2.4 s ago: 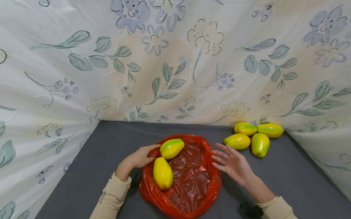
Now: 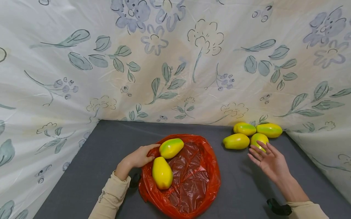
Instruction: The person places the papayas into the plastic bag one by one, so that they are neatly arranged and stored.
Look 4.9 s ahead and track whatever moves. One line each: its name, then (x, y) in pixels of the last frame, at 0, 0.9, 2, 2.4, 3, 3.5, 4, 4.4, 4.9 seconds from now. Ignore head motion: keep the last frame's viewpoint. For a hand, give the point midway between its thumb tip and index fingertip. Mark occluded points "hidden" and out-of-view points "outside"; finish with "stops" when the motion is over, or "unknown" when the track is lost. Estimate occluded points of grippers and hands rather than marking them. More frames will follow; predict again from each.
right hand: (264, 143) (278, 141) (284, 142) (282, 142) (279, 142) (274, 141) (269, 140) (266, 140) (271, 139)

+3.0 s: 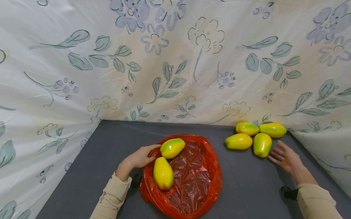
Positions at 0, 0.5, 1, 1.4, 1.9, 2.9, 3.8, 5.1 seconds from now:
yellow-green papaya: (262, 145) (262, 145) (261, 145) (261, 145) (264, 145) (267, 147) (257, 146) (244, 150)
right hand: (283, 142) (277, 141) (272, 139) (269, 139) (275, 139) (275, 140) (267, 139) (252, 143)

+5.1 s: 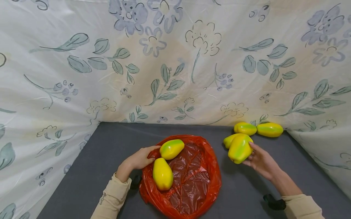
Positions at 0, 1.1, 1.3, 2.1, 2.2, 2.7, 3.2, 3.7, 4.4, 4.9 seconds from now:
yellow-green papaya: (241, 149) (229, 157) (226, 159) (218, 163) (217, 164) (212, 167) (210, 166) (204, 169) (194, 174) (190, 179)
right hand: (249, 143) (237, 150) (234, 152) (226, 156) (225, 157) (219, 159) (218, 158) (213, 159) (202, 164) (197, 168)

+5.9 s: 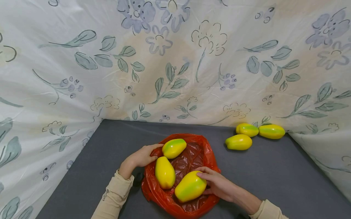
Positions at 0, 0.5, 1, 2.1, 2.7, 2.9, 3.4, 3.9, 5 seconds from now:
yellow-green papaya: (190, 186) (192, 188) (190, 189) (189, 194) stops
right hand: (197, 173) (199, 174) (199, 178) (198, 183) (198, 181) (199, 178) (201, 175) (208, 167) (231, 152)

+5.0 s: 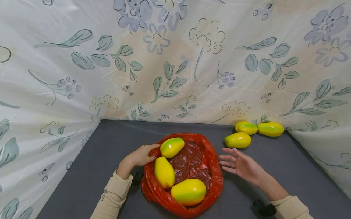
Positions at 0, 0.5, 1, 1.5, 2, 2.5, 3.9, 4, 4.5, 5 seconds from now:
yellow-green papaya: (238, 141) (238, 141) (238, 141) (238, 141) (238, 141) (238, 142) (241, 146) (242, 146) (243, 147) (240, 146)
right hand: (230, 150) (239, 147) (250, 145) (255, 145) (256, 142) (253, 141) (253, 143) (253, 143) (256, 143) (252, 141)

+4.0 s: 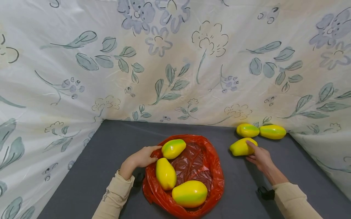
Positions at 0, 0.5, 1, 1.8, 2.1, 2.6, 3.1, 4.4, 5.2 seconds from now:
yellow-green papaya: (243, 147) (245, 148) (242, 146) (233, 143) (228, 142) (223, 142) (217, 142) (196, 150) (186, 163)
right hand: (255, 144) (257, 144) (253, 142) (245, 138) (239, 136) (233, 135) (228, 135) (205, 142) (190, 153)

